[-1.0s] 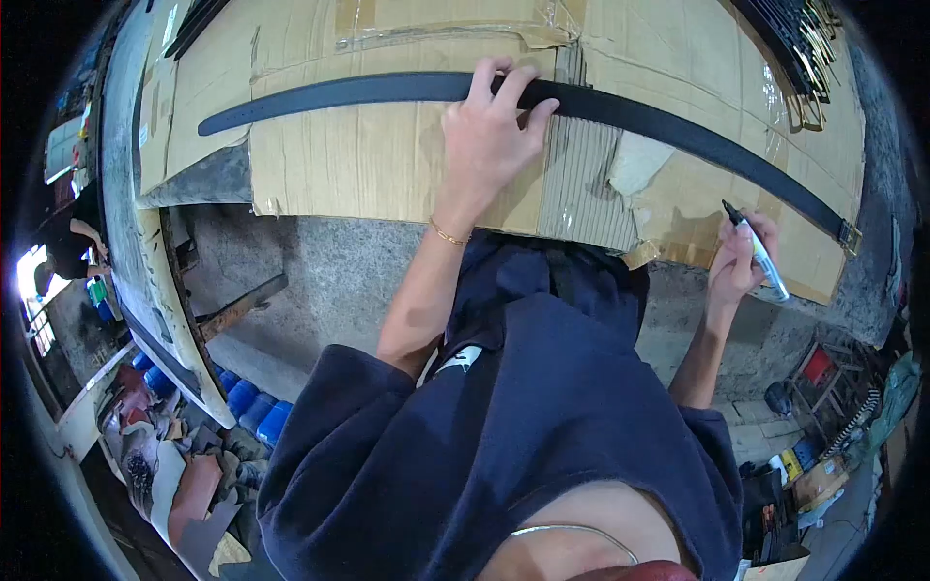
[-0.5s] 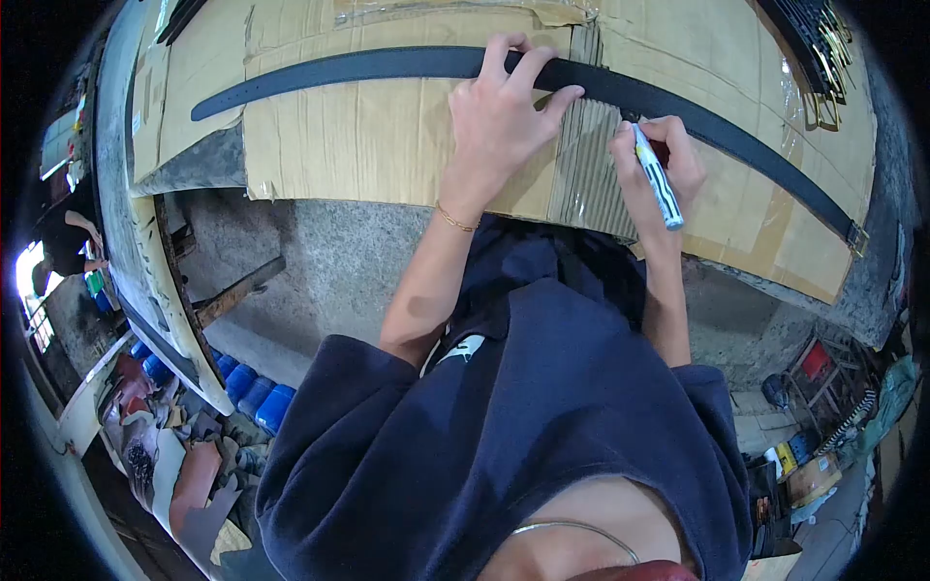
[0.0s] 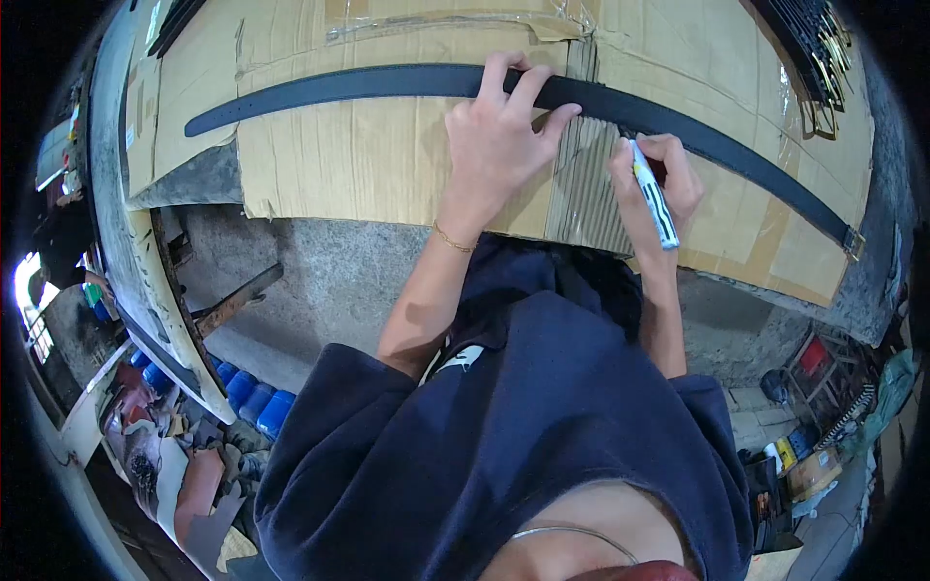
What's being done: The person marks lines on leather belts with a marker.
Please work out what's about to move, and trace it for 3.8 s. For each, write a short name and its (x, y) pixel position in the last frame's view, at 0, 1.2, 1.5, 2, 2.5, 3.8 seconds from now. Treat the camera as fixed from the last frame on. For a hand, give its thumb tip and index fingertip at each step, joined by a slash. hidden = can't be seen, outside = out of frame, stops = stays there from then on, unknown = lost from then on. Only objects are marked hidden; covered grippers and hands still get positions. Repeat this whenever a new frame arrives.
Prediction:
white marker with black tip: (651, 192) (652, 193) (653, 205) (718, 216) (686, 197) (687, 201)
right hand: (622, 142)/(639, 154) (622, 144)/(643, 152) (623, 158)/(641, 163) (692, 178)/(704, 173) (662, 156)/(672, 166) (668, 160)/(675, 168)

